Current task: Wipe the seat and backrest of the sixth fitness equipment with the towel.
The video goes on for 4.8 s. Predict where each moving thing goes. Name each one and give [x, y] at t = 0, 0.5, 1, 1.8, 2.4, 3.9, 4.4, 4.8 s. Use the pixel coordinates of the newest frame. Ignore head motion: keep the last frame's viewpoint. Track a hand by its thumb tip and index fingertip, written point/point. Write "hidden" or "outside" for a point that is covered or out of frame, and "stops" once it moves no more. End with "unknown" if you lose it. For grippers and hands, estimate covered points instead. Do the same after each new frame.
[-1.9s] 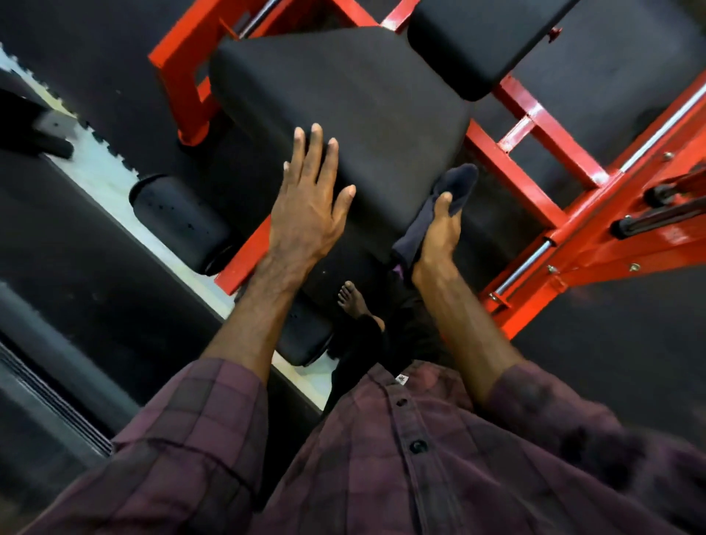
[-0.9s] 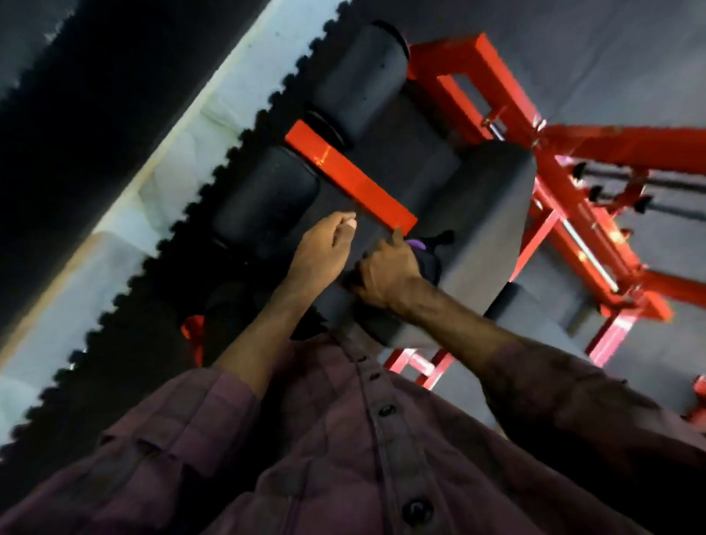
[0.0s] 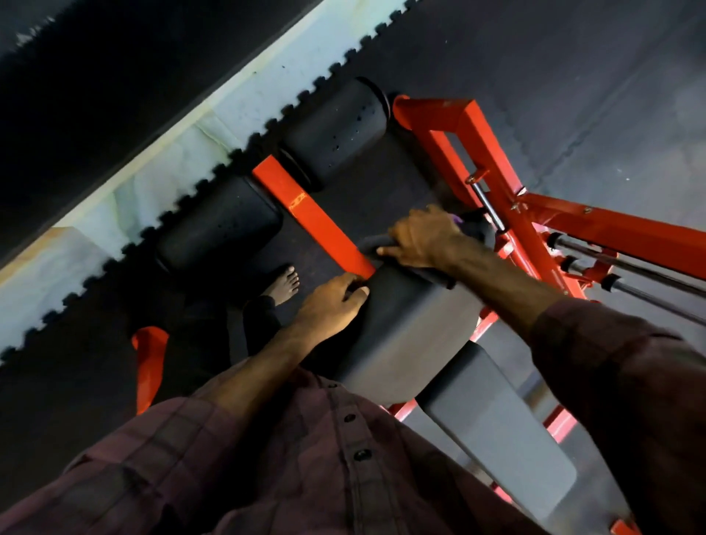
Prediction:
dark gray and purple towel: [458, 240] [486, 224] [541, 225] [496, 250] [360, 191] [260, 246] [264, 223] [242, 217]
left hand: [366, 289]/[362, 289] [368, 277]/[365, 274] [329, 257]/[330, 253] [380, 300]/[367, 280] [238, 215]/[252, 215] [239, 200]/[247, 173] [247, 211]/[250, 178] [232, 199]/[241, 192]
right hand: [380, 249]/[399, 238] [471, 189]/[470, 204] [529, 193]/[532, 202] [487, 207]/[475, 217] [356, 207]/[373, 191] [266, 238]/[282, 234] [254, 228]/[289, 226] [235, 219]/[275, 214]

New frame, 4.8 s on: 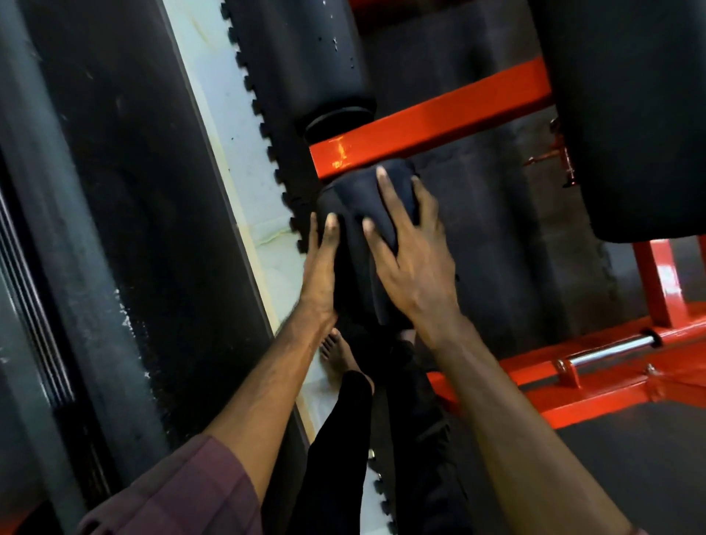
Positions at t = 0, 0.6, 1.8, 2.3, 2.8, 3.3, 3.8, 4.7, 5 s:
dark gray and purple towel: [370, 210] [381, 202] [399, 268] [393, 270] [409, 257] [392, 265] [399, 250] [413, 259] [395, 209]
black foam roller pad: [355, 252] [365, 253] [367, 231] [369, 231] [367, 226] [369, 226] [366, 233] [366, 228] [368, 251]
left hand: [341, 218]/[336, 212] [357, 210]/[325, 210] [350, 229]/[323, 217] [367, 231]/[340, 227] [376, 221]/[323, 214] [364, 244]/[339, 236] [345, 239]/[325, 236] [379, 230]/[332, 241] [349, 244]/[342, 246]
right hand: [369, 219]/[385, 167] [383, 219]/[397, 171] [390, 299]/[406, 245] [390, 292]/[397, 237] [402, 284]/[416, 233] [387, 286]/[395, 226] [396, 266]/[411, 217] [401, 272]/[419, 224] [393, 224]/[411, 178]

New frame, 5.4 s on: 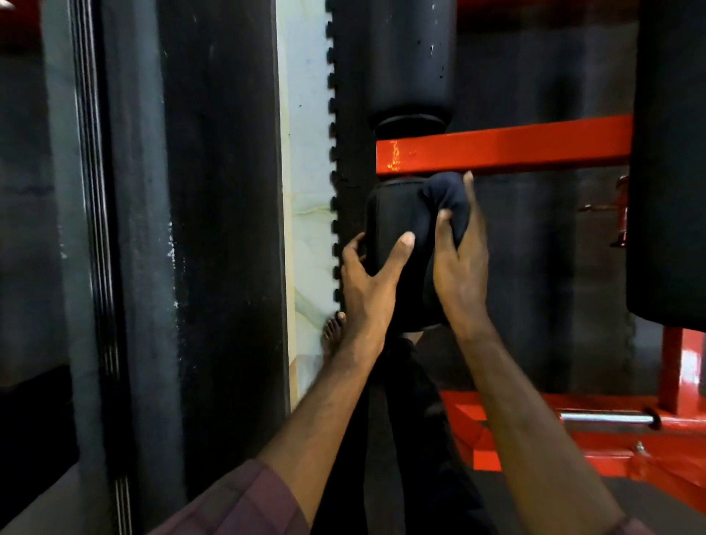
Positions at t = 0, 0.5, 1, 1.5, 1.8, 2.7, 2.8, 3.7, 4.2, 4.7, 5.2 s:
dark gray and purple towel: [446, 202] [431, 200] [420, 217] [427, 46] outside outside outside outside outside outside outside
black foam roller pad: [411, 57] [411, 57] [411, 57] [411, 57] [399, 70] [395, 69] [400, 60] [417, 24] [400, 82] [403, 67] [404, 60]
left hand: [412, 240]/[374, 235] [385, 238]/[372, 233] [374, 217]/[368, 209] [395, 37]/[365, 32] [394, 29]/[367, 33] [404, 59]/[364, 17] [402, 71]/[364, 27] [409, 89]/[379, 66] [402, 106]/[363, 47] [416, 86]/[364, 28] [415, 106]/[377, 13]
right hand: [445, 210]/[473, 176] [417, 234]/[446, 188] [415, 243]/[434, 190] [410, 44]/outside outside outside [422, 18]/outside [399, 19]/outside outside outside [406, 20]/outside

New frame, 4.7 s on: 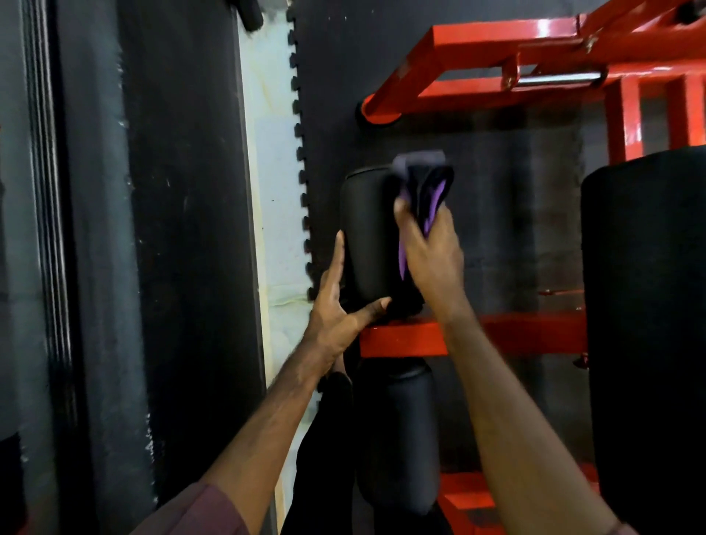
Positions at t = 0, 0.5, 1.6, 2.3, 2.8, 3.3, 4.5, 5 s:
dark gray and purple towel: [422, 196] [406, 225] [412, 239] [415, 193] [422, 187] [404, 190] [400, 247] [401, 246]
black foam roller pad: [377, 237] [377, 231] [375, 234] [378, 236] [375, 239] [370, 238] [374, 214] [383, 206]
left hand: [395, 302]/[341, 235] [394, 307]/[354, 235] [385, 320]/[345, 239] [416, 296]/[355, 221] [387, 312]/[344, 226] [402, 298]/[341, 224] [377, 297]/[343, 224] [393, 280]/[361, 224]
right hand: [394, 220]/[428, 196] [383, 254]/[424, 206] [394, 252]/[426, 210] [398, 206]/[428, 174] [400, 209]/[422, 193] [386, 208]/[424, 161] [389, 286]/[412, 224] [389, 270]/[414, 210]

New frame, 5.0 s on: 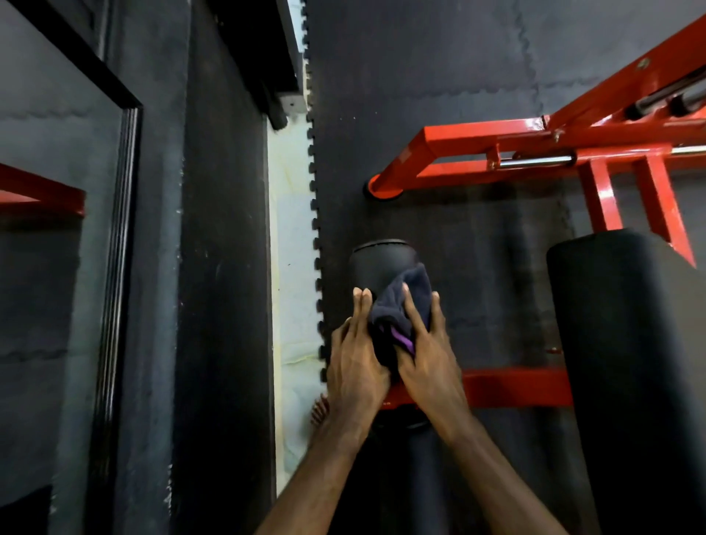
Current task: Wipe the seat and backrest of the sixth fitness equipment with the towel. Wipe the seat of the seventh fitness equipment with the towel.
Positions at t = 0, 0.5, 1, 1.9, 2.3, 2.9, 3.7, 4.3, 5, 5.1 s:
dark gray and purple towel: [399, 307] [407, 287] [481, 41] outside outside outside outside outside outside outside
black foam roller pad: [382, 276] [369, 319] [369, 319] hidden hidden hidden hidden hidden hidden hidden
left hand: [394, 337]/[366, 289] [352, 320]/[341, 265] outside outside outside outside outside outside outside outside
right hand: [391, 328]/[409, 277] [401, 300]/[406, 256] [470, 51]/outside outside outside outside outside outside outside outside

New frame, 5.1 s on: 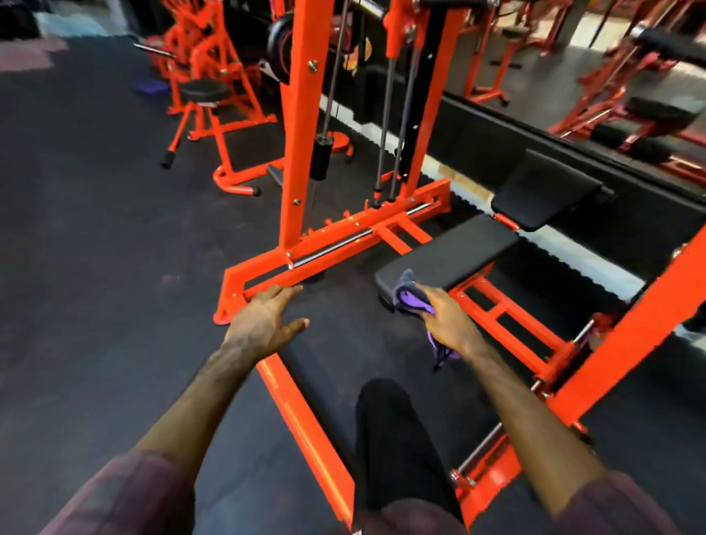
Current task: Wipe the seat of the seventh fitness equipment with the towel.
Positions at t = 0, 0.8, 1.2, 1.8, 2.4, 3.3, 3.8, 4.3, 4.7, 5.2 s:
dark gray and purple towel: [414, 301] [415, 279] [409, 277] [405, 275] [408, 289] [416, 289] [418, 291] [421, 286] [420, 281] [415, 268]
left hand: [308, 324]/[299, 291] [384, 288]/[376, 277] [399, 298]/[378, 271] [399, 294]/[379, 269] [383, 295]/[376, 273] [388, 270]/[379, 268] stops
right hand: [418, 315]/[408, 288] [425, 294]/[420, 270] [395, 282]/[397, 262] [395, 283]/[392, 265] [401, 303]/[394, 279] [405, 299]/[411, 281] [419, 306]/[426, 283] [420, 296]/[428, 274] [414, 290]/[415, 269] [406, 275]/[404, 256]

